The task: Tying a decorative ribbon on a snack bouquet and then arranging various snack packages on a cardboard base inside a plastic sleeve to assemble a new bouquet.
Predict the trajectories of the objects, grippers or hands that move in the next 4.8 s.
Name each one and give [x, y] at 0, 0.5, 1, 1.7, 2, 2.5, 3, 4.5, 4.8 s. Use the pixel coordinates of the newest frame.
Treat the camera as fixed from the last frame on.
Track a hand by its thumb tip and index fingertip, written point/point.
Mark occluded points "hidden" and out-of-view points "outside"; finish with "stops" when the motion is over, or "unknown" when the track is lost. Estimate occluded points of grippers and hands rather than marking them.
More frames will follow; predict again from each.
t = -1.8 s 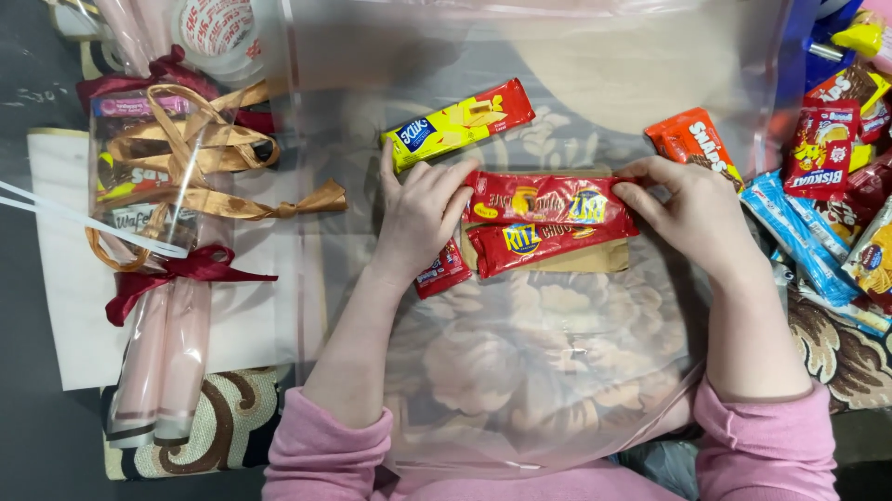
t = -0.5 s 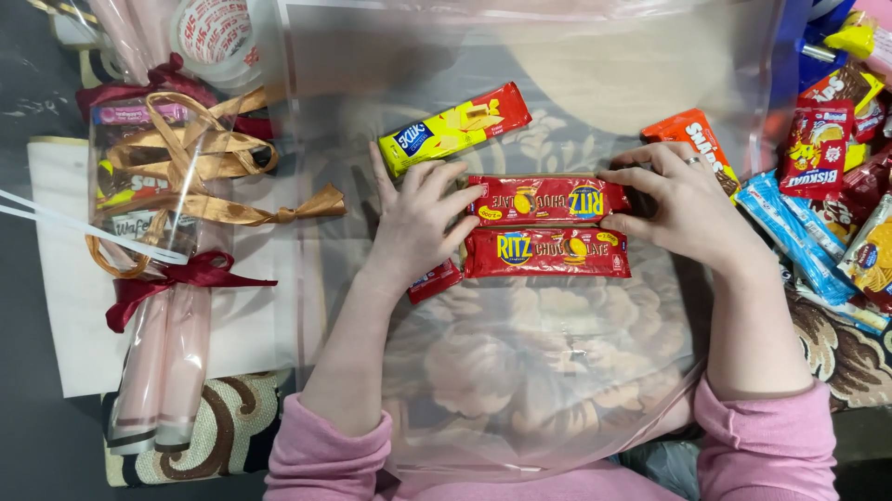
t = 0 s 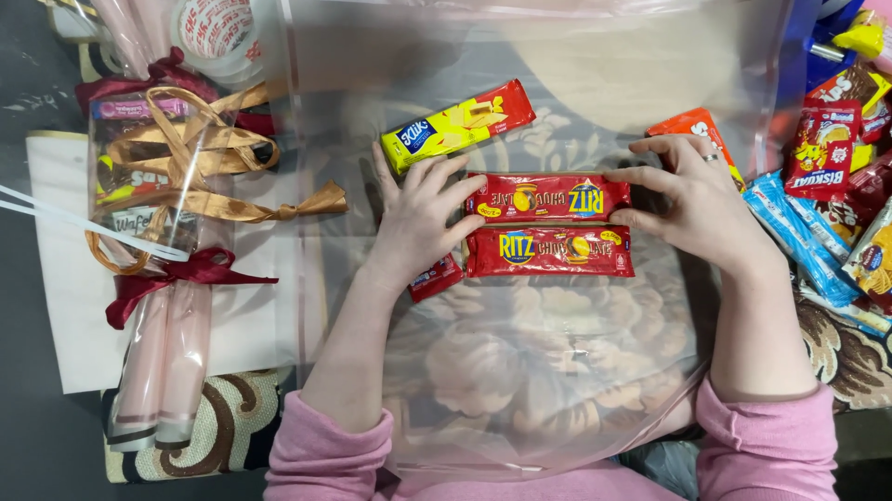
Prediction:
orange Snaps packet: [846, 86] [846, 86] [846, 86] [846, 86] [846, 86] [846, 86] [846, 86] [846, 86] [842, 106]
small red Biskuat packet: [821, 146] [821, 146] [821, 146] [821, 146] [821, 146] [821, 146] [821, 146] outside [880, 136]
left hand: [482, 216]/[482, 184] [486, 231]/[490, 181] [488, 252]/[489, 188] [488, 249]/[490, 185] [427, 177]/[410, 128] [417, 173]/[404, 133] stops
right hand: [615, 218]/[607, 175] [583, 276]/[576, 195] [575, 265]/[577, 188] [574, 266]/[574, 188] [615, 203]/[617, 161] [611, 233]/[603, 171] [696, 147]/[698, 136] [864, 148]/outside [847, 130]/[866, 98]

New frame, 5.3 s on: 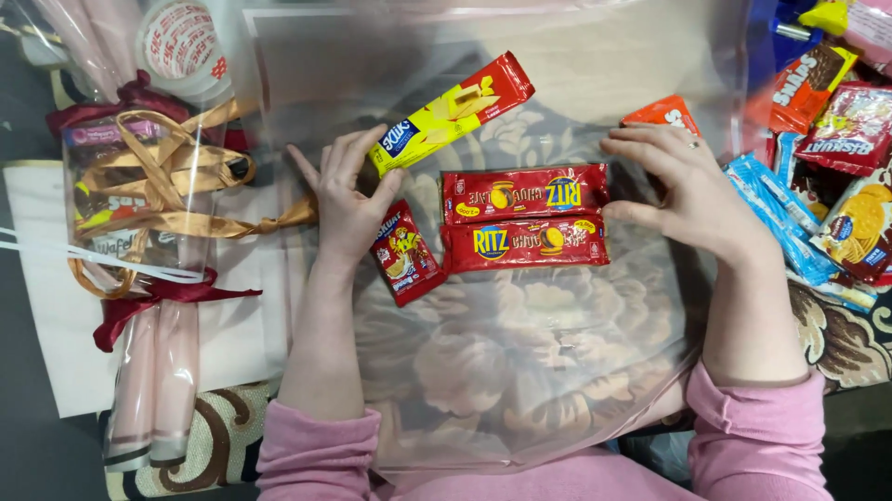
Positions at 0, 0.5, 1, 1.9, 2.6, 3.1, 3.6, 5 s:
yellow and red Klik packet: [450, 114] [528, 221] [517, 194] stops
small red Biskuat packet: [404, 253] [404, 253] [404, 253] [404, 253] [404, 253] [404, 253] [393, 255] [470, 247]
left hand: [398, 171]/[386, 133] [465, 245]/[468, 204] [458, 216]/[460, 173] [450, 212]/[449, 168] [450, 214]/[452, 174] [408, 210]/[408, 181] [390, 218]/[376, 223] [446, 245]/[441, 242]
right hand: [608, 209]/[605, 145] [611, 243]/[591, 174] [587, 219]/[571, 165] [589, 214]/[583, 159] [590, 213]/[583, 159] [622, 174]/[617, 132] [655, 172]/[689, 119] [512, 274]/[503, 223]

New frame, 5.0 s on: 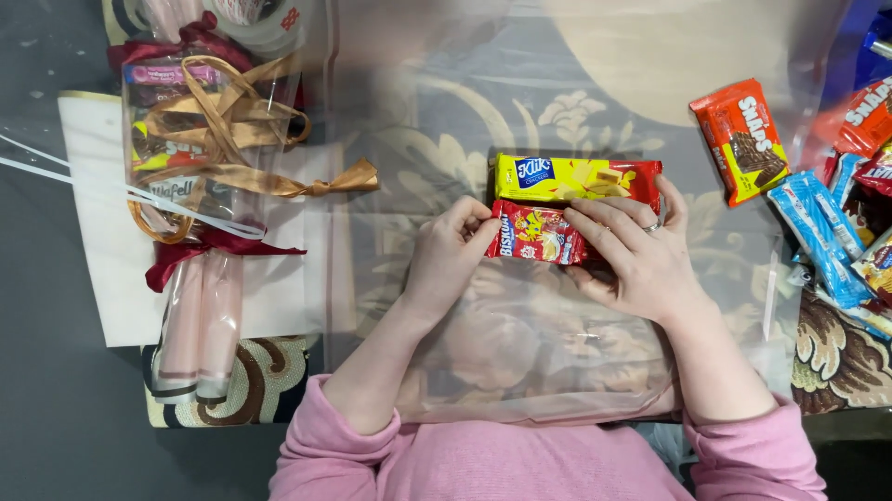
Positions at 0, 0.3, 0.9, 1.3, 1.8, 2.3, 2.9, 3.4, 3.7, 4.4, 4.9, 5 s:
yellow and red Klik packet: [577, 180] [577, 180] [577, 180] [576, 179] [578, 182] [576, 182] [558, 146] [591, 184] [579, 186] stops
dark red Marie Susu biscuit packet: [878, 262] [878, 262] [878, 262] [878, 262] [878, 262] [878, 262] [878, 262] [878, 262] [878, 262] [878, 262] outside outside
left hand: [498, 225]/[492, 222] [497, 225]/[490, 221] [508, 231]/[490, 208] [527, 251]/[522, 187] [527, 255]/[522, 192] [496, 211]/[497, 186] [564, 195]/[562, 148] [553, 150]/[566, 130] [505, 201]/[515, 155] [507, 207]/[514, 159] [490, 192]/[496, 161] [490, 193]/[496, 164]
right hand: [564, 263]/[565, 212] [567, 257]/[568, 211] [590, 253]/[601, 206] [615, 217]/[636, 161] [622, 208]/[642, 160] [616, 210]/[638, 158] [592, 263]/[634, 195] [636, 207]/[658, 154] [618, 208]/[634, 159] [669, 187]/[690, 142] outside [873, 193]/outside

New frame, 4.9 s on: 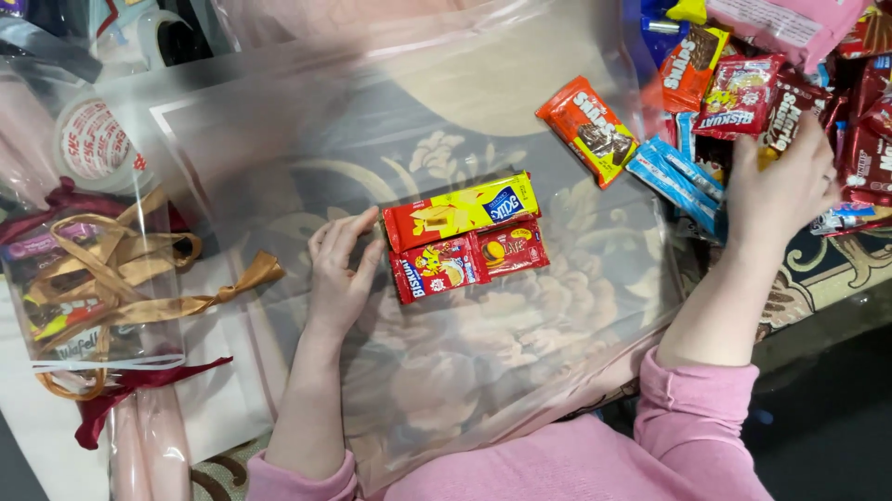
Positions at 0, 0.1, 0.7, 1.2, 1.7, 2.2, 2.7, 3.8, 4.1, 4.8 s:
dark red Marie Susu biscuit packet: [786, 122] [756, 105] [713, 121] stops
pink and blue Jelly Gum packet: hidden hidden hidden [846, 165] [788, 89] [587, 224] stops
bunch of blue snack stick packets: [680, 186] [680, 186] [680, 186] [680, 186] [680, 186] [680, 186] [679, 186] [634, 184] stops
blue snack stick packet: hidden hidden hidden hidden hidden hidden hidden [684, 186] [615, 208] [615, 208]
right hand: [746, 139]/[802, 117] [709, 134]/[771, 97] [865, 170]/[875, 174] [851, 157]/[852, 157] [806, 120]/[815, 113] [836, 178]/[815, 165] [707, 202]/[725, 203] [708, 175]/[709, 169] [734, 145]/[774, 114] [708, 206]/[718, 177]

